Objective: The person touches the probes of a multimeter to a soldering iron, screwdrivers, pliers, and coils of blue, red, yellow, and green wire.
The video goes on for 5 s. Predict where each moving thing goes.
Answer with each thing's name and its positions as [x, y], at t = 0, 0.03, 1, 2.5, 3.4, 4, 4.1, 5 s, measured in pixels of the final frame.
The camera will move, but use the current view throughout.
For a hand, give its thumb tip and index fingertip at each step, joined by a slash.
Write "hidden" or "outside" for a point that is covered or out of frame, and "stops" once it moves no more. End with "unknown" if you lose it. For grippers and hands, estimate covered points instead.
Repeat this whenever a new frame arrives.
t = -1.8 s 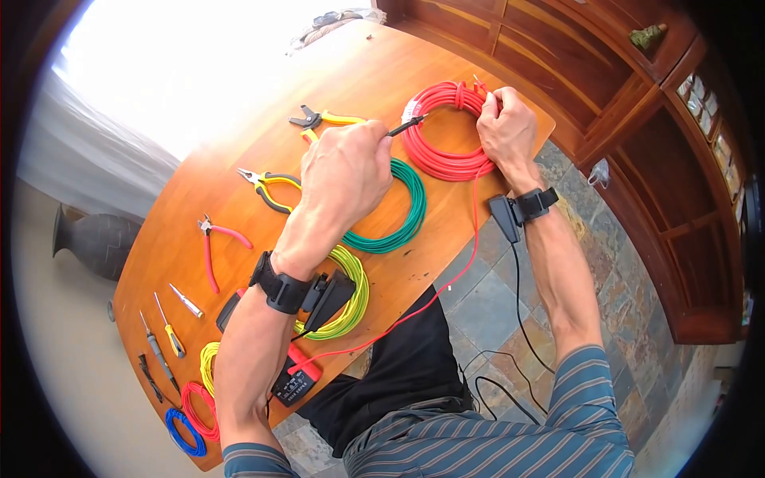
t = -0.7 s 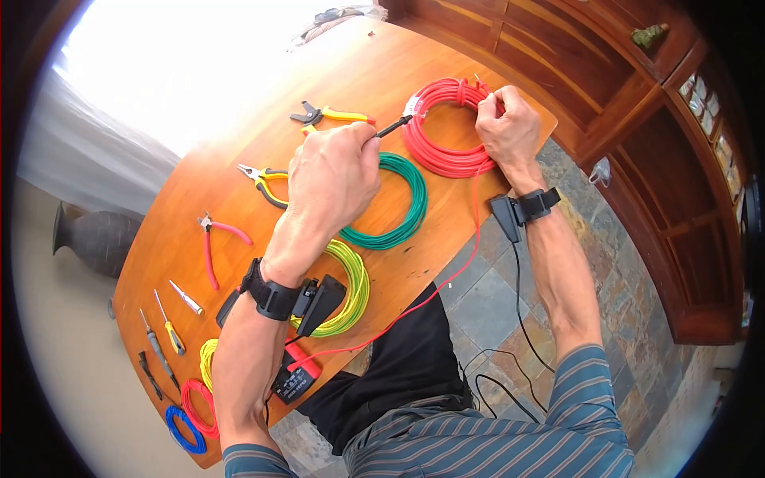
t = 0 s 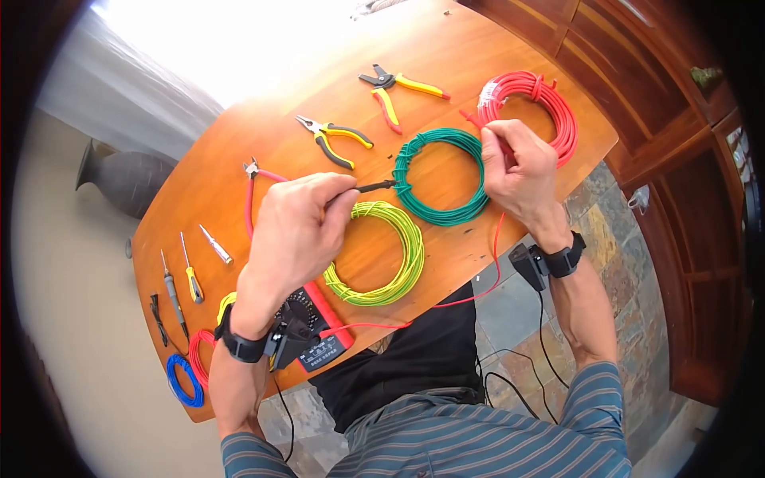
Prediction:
black multimeter probe: [367, 188] [369, 186] [376, 164] [292, 232] [283, 243] [132, 329] [110, 362] [209, 351]
red multimeter probe: [484, 129] [479, 128] [446, 148] [366, 217] [366, 209] [308, 265] [297, 272] [261, 324]
left hand: [350, 192]/[349, 184] [353, 190]/[352, 181] [357, 168]/[358, 164] [275, 239]/[276, 238] [267, 249]/[266, 243] [126, 360]/[120, 348] [109, 400]/[102, 387] [208, 363]/[206, 360]
right hand: [488, 133]/[490, 130] [482, 133]/[485, 131] [450, 153]/[455, 154] [372, 222]/[377, 219] [371, 215]/[376, 214] [323, 271]/[320, 265] [312, 279]/[308, 274] [282, 334]/[268, 320]

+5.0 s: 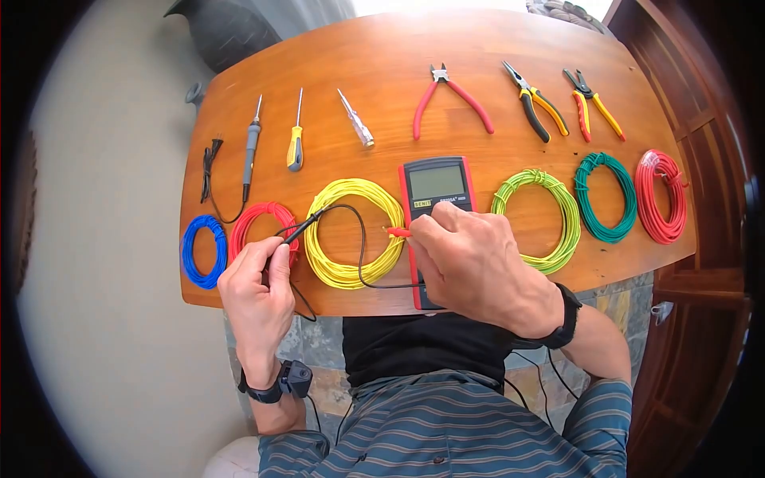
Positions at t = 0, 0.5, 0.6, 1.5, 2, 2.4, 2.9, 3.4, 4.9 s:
black multimeter probe: [295, 233] [294, 236] [293, 235] [292, 234] [292, 234] [291, 234] [97, 326] [186, 304] [236, 236]
red multimeter probe: [405, 233] [401, 232] [401, 232] [397, 233] [397, 232] [399, 233] [393, 228] [351, 233] [283, 220]
left hand: [284, 247]/[281, 243] [280, 249]/[277, 245] [281, 247]/[277, 243] [281, 246]/[278, 242] [280, 245]/[278, 241] [279, 245]/[276, 241] [110, 365]/[116, 356] [171, 333]/[170, 322] [229, 249]/[230, 249]
right hand: [425, 255]/[421, 232] [422, 253]/[424, 241] [423, 253]/[424, 241] [419, 251]/[419, 243] [419, 251]/[420, 241] [421, 250]/[421, 242] [410, 238]/[424, 243] [366, 242]/[372, 239] [298, 222]/[304, 219]

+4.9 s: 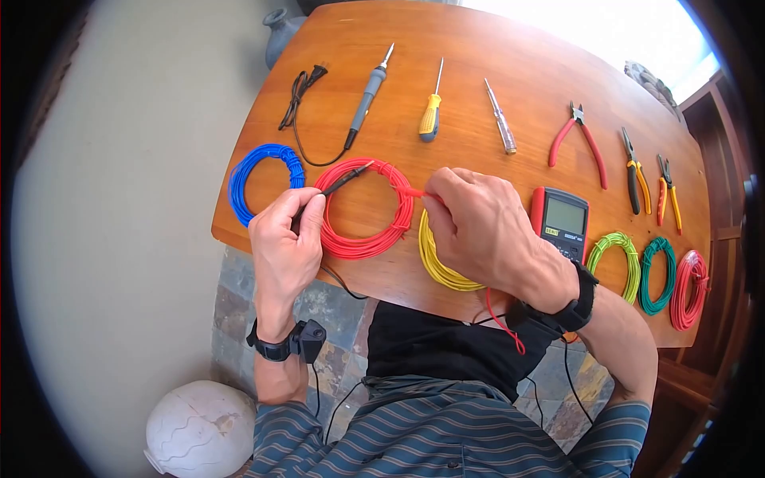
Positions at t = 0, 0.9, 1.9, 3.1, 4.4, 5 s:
black multimeter probe: [335, 186] [336, 185] [341, 191] [346, 192] stops
red multimeter probe: [417, 192] [424, 218] [426, 246] [427, 243] [432, 234] [423, 240]
left hand: [321, 199]/[319, 198] [320, 199]/[317, 196] [326, 202]/[324, 199] [333, 207]/[329, 203] stops
right hand: [436, 202]/[443, 202] [441, 236]/[451, 230] [448, 267]/[454, 254] [446, 259]/[458, 253] [456, 253]/[467, 248] [447, 256]/[455, 249]

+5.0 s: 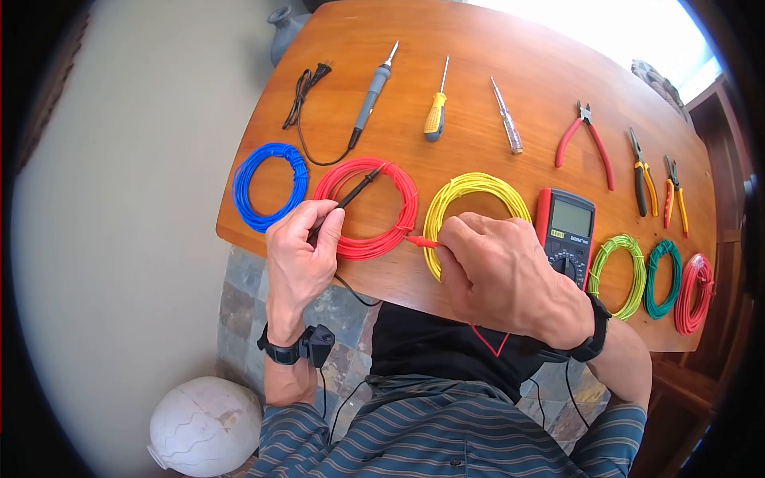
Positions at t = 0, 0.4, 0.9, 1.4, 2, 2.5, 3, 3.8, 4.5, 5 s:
black multimeter probe: [350, 197] [329, 193] [256, 175] [252, 175] [261, 164] [372, 128] [355, 58] [414, 71] [458, 75] [465, 68]
red multimeter probe: [427, 243] [406, 216] [286, 156] [298, 153] [322, 122] [493, 76] [416, 44] [459, 60] [510, 76] [532, 80]
left hand: [339, 211]/[335, 207] [314, 209]/[312, 206] [245, 185]/[249, 192] [244, 188]/[246, 193] [248, 183]/[253, 183] [350, 148]/[348, 143] [341, 57]/[342, 60] [394, 66]/[393, 67] [439, 72]/[438, 72] [453, 69]/[447, 71]
right hand: [450, 259]/[459, 251] [432, 228]/[437, 228] [310, 155]/[321, 161] [320, 165]/[328, 164] [336, 138]/[356, 139] [504, 105]/[513, 122] [439, 46]/[437, 52] [479, 62]/[479, 70] [535, 82]/[529, 88] [549, 85]/[549, 91]

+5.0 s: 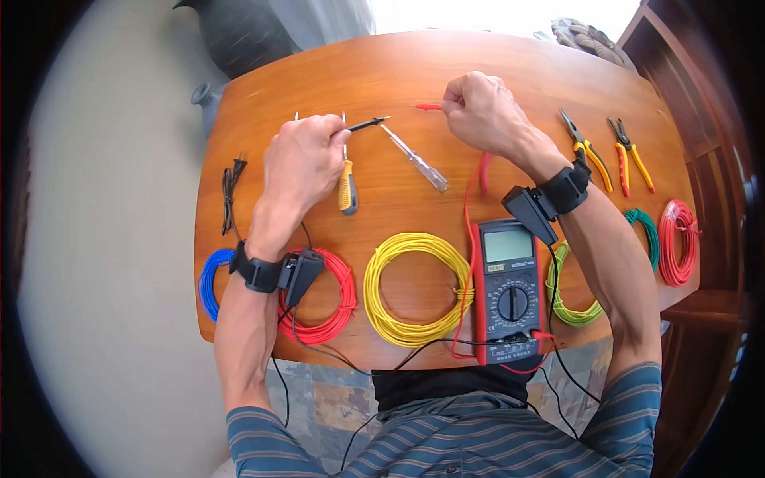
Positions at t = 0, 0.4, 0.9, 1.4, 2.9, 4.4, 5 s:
black multimeter probe: [359, 127] [449, 123] [485, 119] [484, 111] [627, 139] [686, 227] [684, 225]
red multimeter probe: [434, 106] [528, 125] [537, 126] hidden [633, 149] [699, 244] [699, 247]
left hand: [346, 134]/[343, 135] [431, 128]/[421, 130] [473, 125]/[456, 125] [468, 121]/[449, 116] [622, 139]/[610, 135] [681, 224]/[675, 220] [680, 222]/[674, 215]
right hand: [452, 105]/[456, 110] [540, 132]/[539, 140] [548, 135]/[547, 146] unknown

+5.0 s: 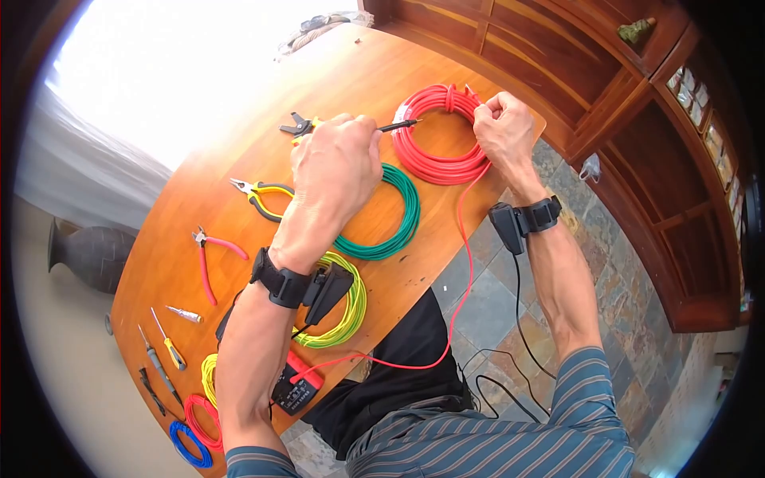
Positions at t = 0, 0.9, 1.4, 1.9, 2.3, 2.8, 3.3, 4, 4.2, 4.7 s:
black multimeter probe: [390, 127] [303, 202] [297, 215] [276, 210] [252, 289] [223, 286] [215, 295] [149, 467] outside [200, 408]
red multimeter probe: [477, 99] [373, 184] [372, 187] [371, 185] [324, 250] [303, 267] [304, 262] [243, 327] [224, 371] [236, 380]
left hand: [373, 136]/[366, 136] [285, 209]/[283, 210] [282, 223]/[280, 222] [260, 223]/[257, 219] [234, 300]/[234, 294] [211, 301]/[210, 296] [209, 310]/[206, 307] unknown
right hand: [481, 106]/[485, 117] [380, 188]/[384, 186] [378, 191]/[382, 189] [377, 188]/[382, 190] [334, 254]/[342, 249] [310, 273]/[320, 270] [310, 269]/[318, 267] [256, 332]/[254, 331] [236, 370]/[235, 368] [248, 378]/[249, 376]

